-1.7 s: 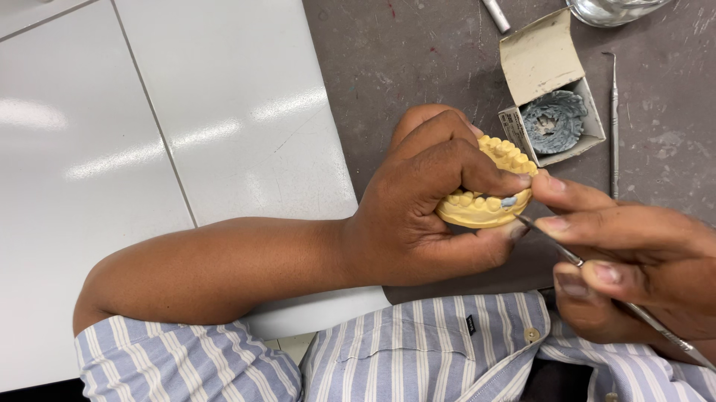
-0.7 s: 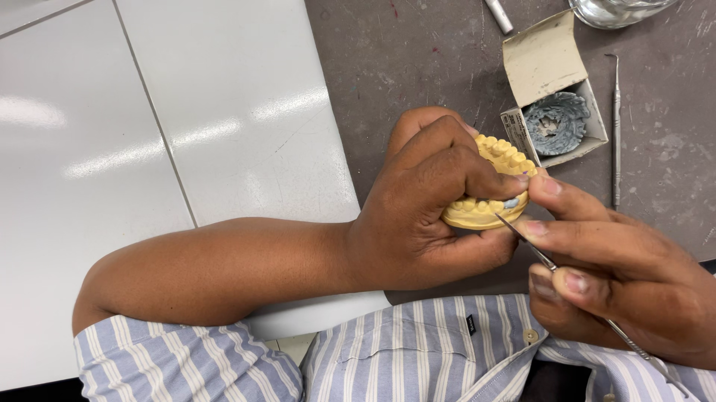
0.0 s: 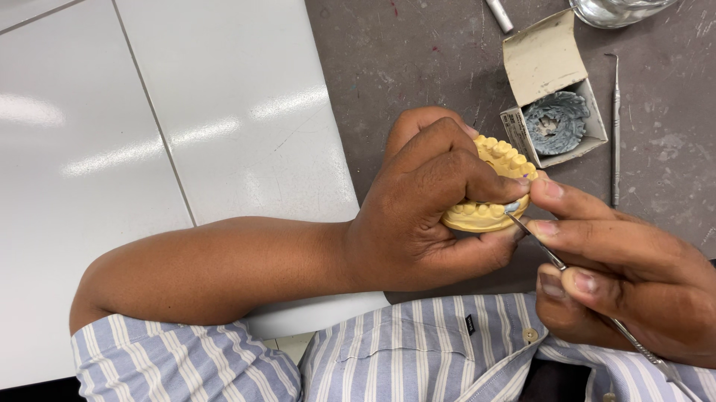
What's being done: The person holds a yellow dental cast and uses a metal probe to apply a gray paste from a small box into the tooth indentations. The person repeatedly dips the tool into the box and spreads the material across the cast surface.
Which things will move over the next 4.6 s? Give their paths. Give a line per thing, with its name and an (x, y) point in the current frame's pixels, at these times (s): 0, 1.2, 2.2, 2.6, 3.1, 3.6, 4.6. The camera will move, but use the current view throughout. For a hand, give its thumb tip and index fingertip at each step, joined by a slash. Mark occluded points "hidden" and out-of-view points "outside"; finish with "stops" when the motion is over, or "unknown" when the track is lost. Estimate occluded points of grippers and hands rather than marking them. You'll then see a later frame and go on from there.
yellow dental cast: (490, 189) (491, 219) (492, 198) (491, 190) (496, 176) (496, 201) (495, 220)
metal wax knife with flat blade: (601, 306) (620, 274) (645, 270) (635, 279) (630, 284) (615, 303) (599, 327)
left hand: (511, 236)/(514, 196) (505, 268)/(536, 183) (498, 234)/(494, 159) (506, 237)/(532, 148) (501, 208)/(548, 147) (505, 226)/(539, 172) (512, 242)/(537, 194)
right hand: (581, 276)/(553, 241) (602, 260)/(605, 226) (592, 234)/(586, 206) (573, 237)/(533, 192) (559, 255)/(578, 223) (566, 259)/(551, 228) (524, 287)/(543, 269)

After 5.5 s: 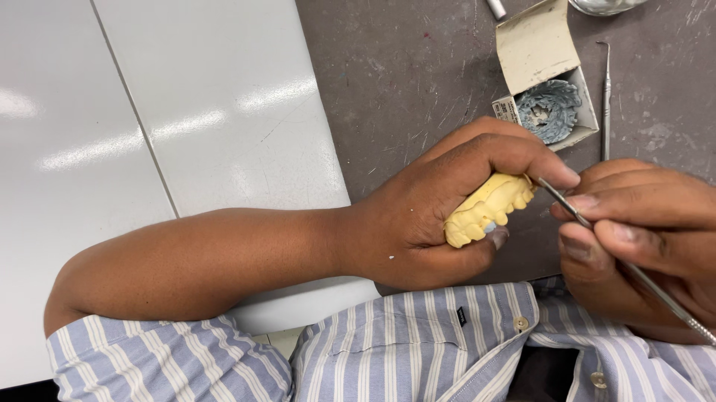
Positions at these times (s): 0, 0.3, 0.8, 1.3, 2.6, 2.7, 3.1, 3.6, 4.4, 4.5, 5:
yellow dental cast: (488, 207) (479, 185) (486, 184) (488, 189) stops
metal wax knife with flat blade: (628, 264) (650, 239) (603, 287) (599, 295) (594, 301) (600, 298) (597, 298) (593, 302) (597, 297) (595, 298) (590, 304)
left hand: (482, 239)/(539, 181) (486, 219)/(527, 155) (488, 214)/(527, 142) (510, 212)/(528, 143) (504, 203)/(526, 148) (503, 202)/(527, 149) (504, 200)/(526, 150) stops
right hand: (572, 237)/(608, 217) (600, 211)/(643, 197) (564, 246)/(539, 219) (531, 262)/(537, 238) (519, 264)/(544, 238) (523, 260)/(546, 234) (523, 261)/(550, 237) (521, 262)/(541, 236) (523, 259)/(542, 238) stops

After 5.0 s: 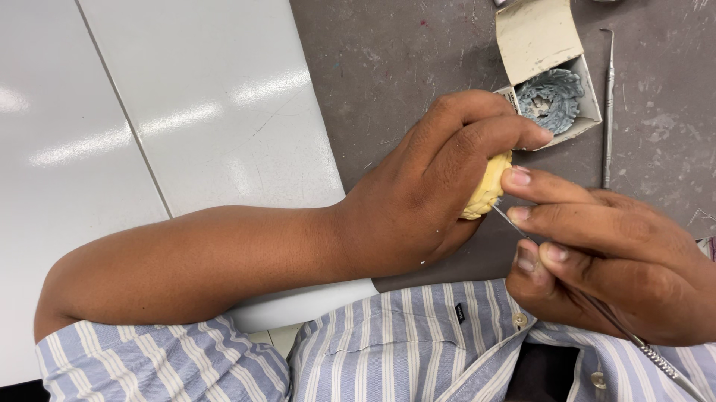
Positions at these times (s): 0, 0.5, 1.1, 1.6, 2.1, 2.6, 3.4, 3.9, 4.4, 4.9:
yellow dental cast: (488, 186) (490, 188) (490, 192) (486, 200) (486, 201) (487, 203) (485, 198) (486, 201) (488, 192) (492, 209)
metal wax knife with flat blade: (590, 299) (596, 297) (594, 303) (601, 304) (594, 308) (597, 305) (587, 310) (592, 306) (631, 292) (657, 282)
left hand: (507, 193)/(527, 144) (506, 195)/(529, 146) (509, 197)/(532, 151) (503, 215)/(520, 164) (511, 217)/(515, 166) (514, 213)/(515, 171) (508, 214)/(515, 163) (515, 216)/(511, 171) (496, 228)/(527, 165) (497, 237)/(517, 185)
right hand: (519, 255)/(540, 238) (518, 253)/(543, 233) (518, 258)/(540, 235) (525, 261)/(545, 240) (519, 267)/(541, 244) (515, 263)/(544, 242) (514, 269)/(536, 246) (515, 261)/(542, 241) (584, 264)/(588, 229) (557, 288)/(571, 265)

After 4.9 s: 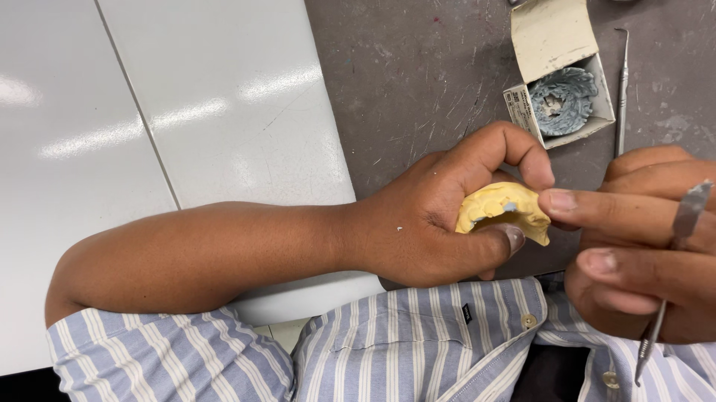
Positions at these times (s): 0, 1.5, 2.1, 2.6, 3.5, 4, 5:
yellow dental cast: (501, 208) (489, 193) (488, 201) (488, 204) (489, 204) (488, 204) (502, 174)
metal wax knife with flat blade: (667, 285) (648, 231) (633, 265) (610, 292) (607, 298) (613, 294) (671, 255)
left hand: (505, 236)/(527, 184) (506, 216)/(546, 140) (505, 224)/(527, 164) (513, 221)/(516, 166) (518, 218)/(516, 167) (515, 221)/(511, 166) (483, 207)/(529, 132)
right hand: (564, 289)/(579, 265) (585, 194)/(633, 185) (546, 228)/(554, 191) (582, 268)/(551, 237) (542, 264)/(559, 249) (551, 272)/(578, 255) (593, 221)/(676, 204)

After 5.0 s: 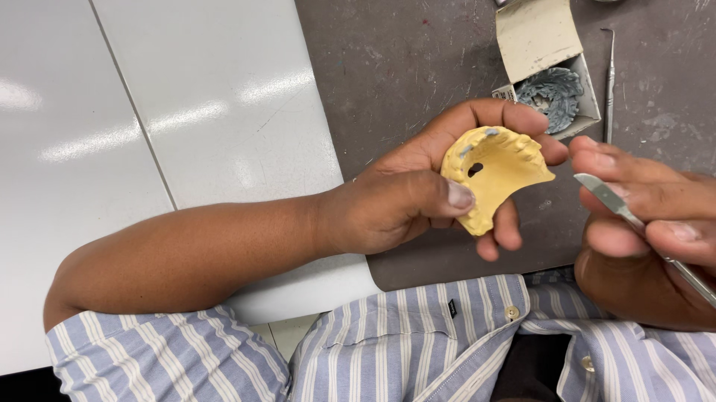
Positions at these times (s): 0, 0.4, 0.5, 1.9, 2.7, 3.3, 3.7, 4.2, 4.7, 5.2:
yellow dental cast: (492, 173) (500, 204) (500, 205) (500, 209) (502, 210) stops
metal wax knife with flat blade: (660, 251) (621, 272) (615, 272) (610, 283) (612, 288) (616, 289) (618, 289) (619, 286) (615, 289) (614, 296)
left hand: (473, 205)/(519, 131) (503, 267)/(510, 175) (501, 269)/(508, 177) (507, 268)/(514, 185) (509, 270)/(515, 186) (508, 272)/(518, 188) (508, 273)/(520, 187) (505, 273)/(517, 191) stops
right hand: (584, 218)/(664, 201) (561, 253)/(580, 229) (563, 257)/(576, 237) (563, 263)/(571, 252) (565, 261)/(567, 243) (572, 265)/(571, 254) (568, 267)/(567, 252) (567, 270)/(577, 255) (560, 270)/(571, 255) (562, 274)/(572, 259)

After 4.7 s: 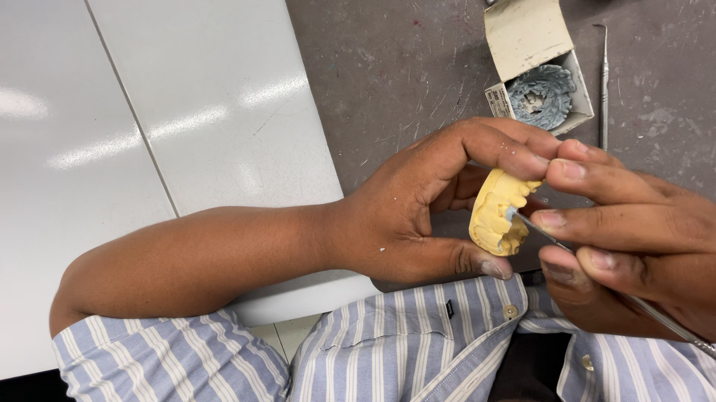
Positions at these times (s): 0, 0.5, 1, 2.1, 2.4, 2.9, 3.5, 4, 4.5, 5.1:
yellow dental cast: (499, 212) (499, 213) (501, 214) (499, 213) (500, 214) (499, 214) (503, 205) (482, 185) (504, 181) (472, 193)
metal wax knife with flat blade: (616, 287) (616, 294) (619, 293) (617, 295) (618, 293) (617, 294) (639, 274) (643, 250) (677, 242) (648, 247)
left hand: (504, 271)/(510, 190) (503, 272)/(512, 190) (503, 271)/(511, 190) (503, 273)/(510, 191) (502, 273)/(510, 193) (502, 272)/(509, 195) (508, 264)/(509, 186) (502, 221)/(488, 152) (479, 237)/(507, 122) (443, 134)/(525, 152)
right hand: (561, 268)/(571, 253) (563, 272)/(573, 257) (561, 269)/(560, 249) (559, 277)/(573, 260) (556, 271)/(573, 256) (556, 272)/(572, 258) (556, 249)/(559, 216) (607, 247)/(610, 187) (667, 271)/(674, 224) (577, 229)/(624, 197)

